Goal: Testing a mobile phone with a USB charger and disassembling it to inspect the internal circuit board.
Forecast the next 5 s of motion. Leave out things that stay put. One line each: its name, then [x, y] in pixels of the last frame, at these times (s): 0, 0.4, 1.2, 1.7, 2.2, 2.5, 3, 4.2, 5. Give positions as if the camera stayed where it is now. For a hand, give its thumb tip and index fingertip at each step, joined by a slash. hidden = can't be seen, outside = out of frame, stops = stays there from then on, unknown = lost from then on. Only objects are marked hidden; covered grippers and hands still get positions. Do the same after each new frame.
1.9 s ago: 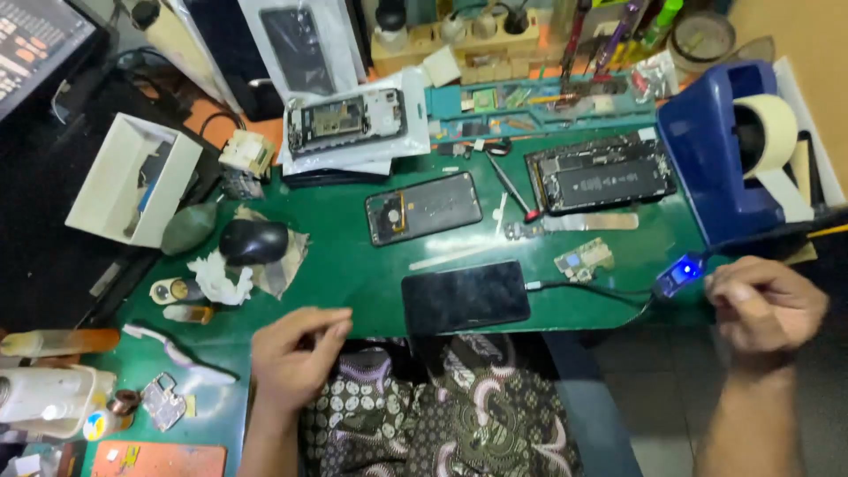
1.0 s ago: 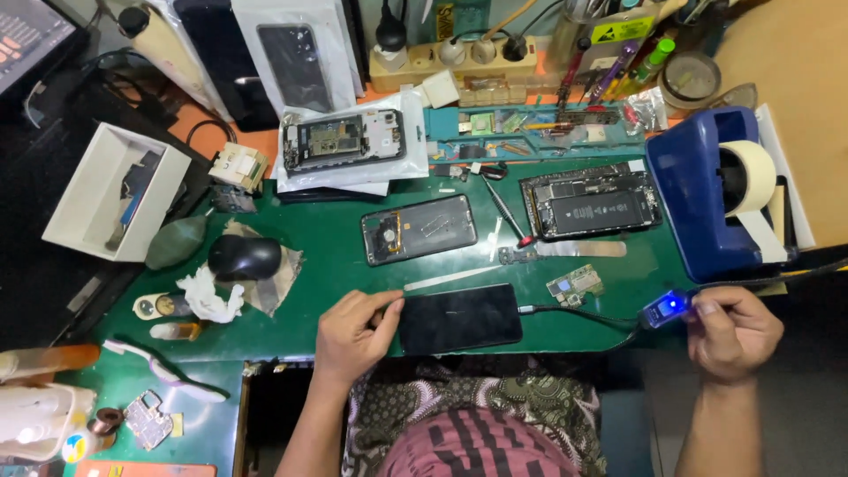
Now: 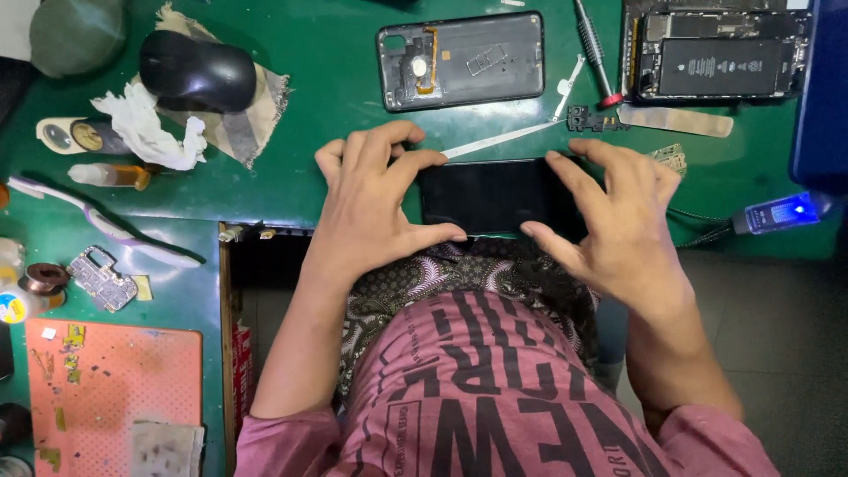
black smartphone without back cover: [501, 197] [515, 223] [524, 229] stops
left hand: [470, 242]/[441, 162] [471, 231]/[470, 212] [482, 235]/[488, 227] [477, 231]/[487, 224] [476, 227]/[486, 220] [477, 226]/[487, 218] [479, 227]/[487, 216] [482, 228]/[496, 220] [487, 234]/[494, 226]
right hand: [522, 222]/[554, 159] [553, 234]/[566, 222] [525, 242]/[519, 246] [522, 239]/[516, 243] [523, 234]/[516, 241] [522, 231]/[515, 242] [522, 224]/[518, 238] [543, 247]/[532, 239] [541, 254]/[529, 244]

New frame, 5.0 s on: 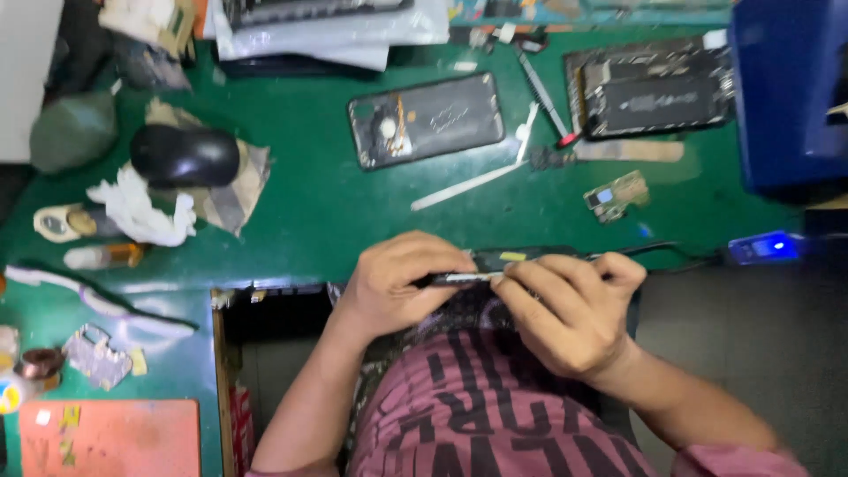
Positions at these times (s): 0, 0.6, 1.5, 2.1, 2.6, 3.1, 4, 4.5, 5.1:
black smartphone without back cover: [498, 269] [496, 265] [506, 258] [512, 269] [499, 278] [491, 280] [460, 263] [465, 259] [497, 232]
left hand: [464, 280]/[469, 272] [460, 282]/[461, 274] [478, 282]/[466, 241] [436, 289]/[467, 253] [480, 297]/[476, 260] [469, 286]/[479, 267] [446, 274]/[453, 261] [449, 270]/[457, 252] [447, 252]/[451, 205]
right hand: [511, 297]/[502, 287] [502, 298]/[494, 295] [514, 290]/[497, 282] [515, 296]/[507, 289] [516, 296]/[510, 287] [514, 291]/[507, 285] [483, 254]/[484, 265] [482, 253]/[486, 262] [575, 239]/[582, 208]

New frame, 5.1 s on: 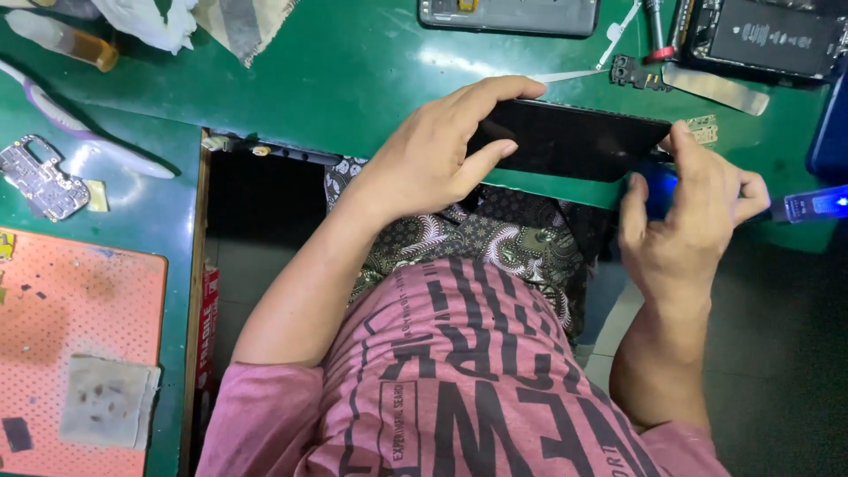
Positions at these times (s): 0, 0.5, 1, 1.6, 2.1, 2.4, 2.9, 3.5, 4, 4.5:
black smartphone without back cover: [570, 139] [560, 153] [572, 154] [578, 163] [571, 166] [564, 155] [571, 153] [571, 151] [571, 158] [566, 153]
black USB charging cable: [741, 213] [741, 213] [741, 213] [741, 213] [741, 213] [741, 213] [741, 213] [644, 176] [651, 177] [639, 175]
left hand: [510, 147]/[536, 88] [513, 147]/[534, 96] [509, 193]/[551, 92] [506, 194]/[564, 101] [505, 205]/[535, 92] [504, 203]/[532, 92] [521, 195]/[533, 88] [513, 202]/[528, 80] [498, 204]/[538, 80] [505, 201]/[527, 86]
right hand: [642, 172]/[676, 132] [647, 192]/[652, 137] [538, 216]/[559, 163] [597, 200]/[674, 130] [590, 208]/[652, 142] [595, 204]/[651, 144] [643, 185]/[677, 151] [655, 170]/[658, 172] [665, 173]/[668, 175] [658, 167]/[655, 171]

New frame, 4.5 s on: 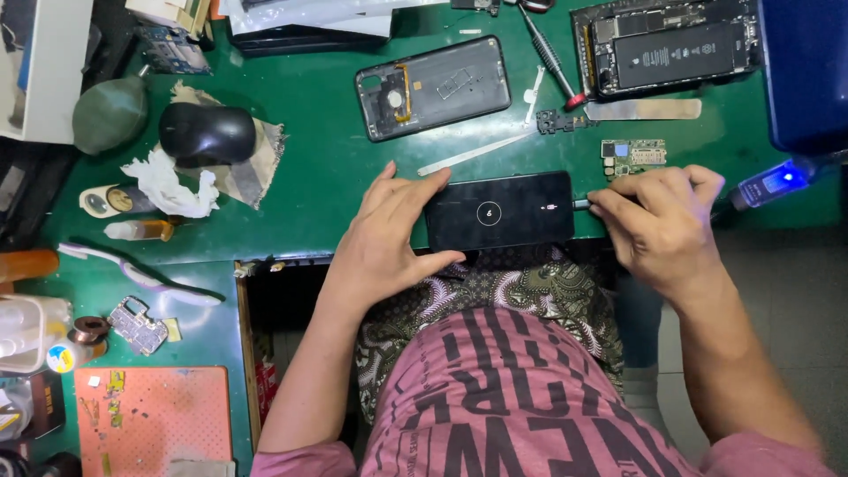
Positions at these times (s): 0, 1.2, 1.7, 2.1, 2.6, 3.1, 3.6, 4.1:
black smartphone without back cover: [498, 212] [503, 191] stops
left hand: [466, 261]/[444, 174] [468, 230]/[449, 168] [468, 236]/[449, 165] [472, 244]/[450, 170] [471, 245]/[453, 172] [469, 237]/[453, 172] stops

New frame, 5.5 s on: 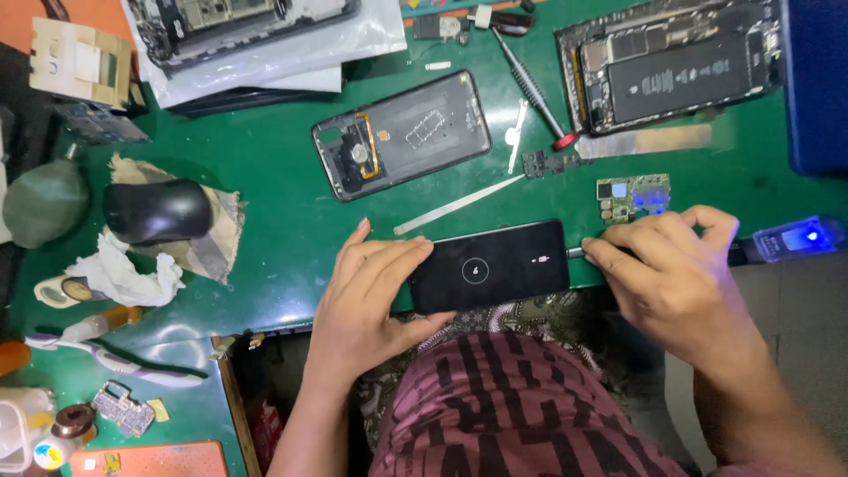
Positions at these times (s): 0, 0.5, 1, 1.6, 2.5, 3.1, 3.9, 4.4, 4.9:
black smartphone without back cover: [489, 268] [487, 272] [486, 273] [489, 284] [516, 370] [521, 466] [513, 335] [515, 322] [473, 348]
black USB charging cable: [582, 252] [582, 255] [581, 256] [581, 265] [645, 356] hidden hidden hidden hidden
left hand: [457, 312]/[430, 248] [457, 318]/[429, 252] [455, 319]/[427, 254] [459, 328]/[431, 253] [461, 390]/[440, 327] [434, 472]/[457, 354] [491, 349]/[495, 330] [494, 341]/[499, 312] [417, 360]/[397, 335]
right hand: [598, 247]/[586, 253] [597, 251]/[586, 255] [596, 252]/[586, 256] [572, 268]/[574, 263] [616, 362]/[622, 342] [616, 451]/[656, 378] [523, 343]/[512, 323] [518, 329]/[516, 312] [531, 369]/[530, 337]

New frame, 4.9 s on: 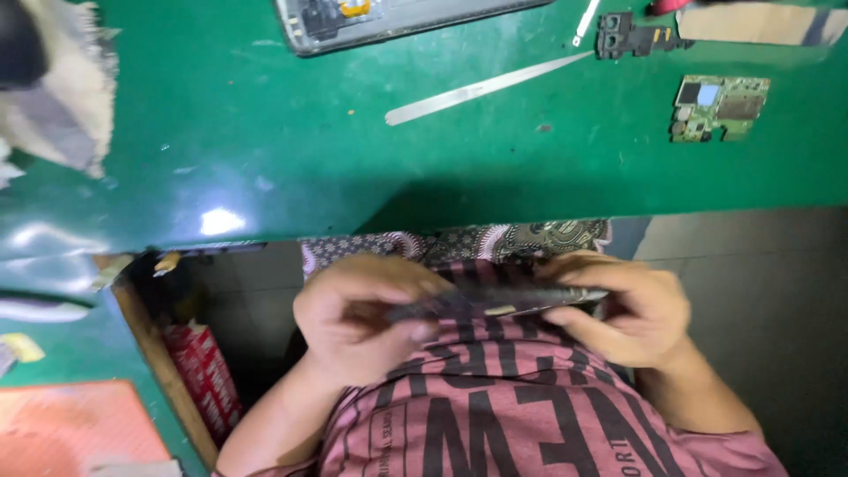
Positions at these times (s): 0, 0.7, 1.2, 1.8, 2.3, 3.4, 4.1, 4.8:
black smartphone without back cover: [497, 303] [514, 374] [517, 349] [692, 226] outside outside outside outside
left hand: [433, 326]/[408, 292] [504, 392]/[510, 327] [512, 365]/[503, 337] [701, 321]/[683, 259] outside outside outside outside
right hand: [550, 322]/[554, 285] [620, 335]/[638, 278] [540, 332]/[553, 329] [731, 154]/[814, 145] outside outside outside outside

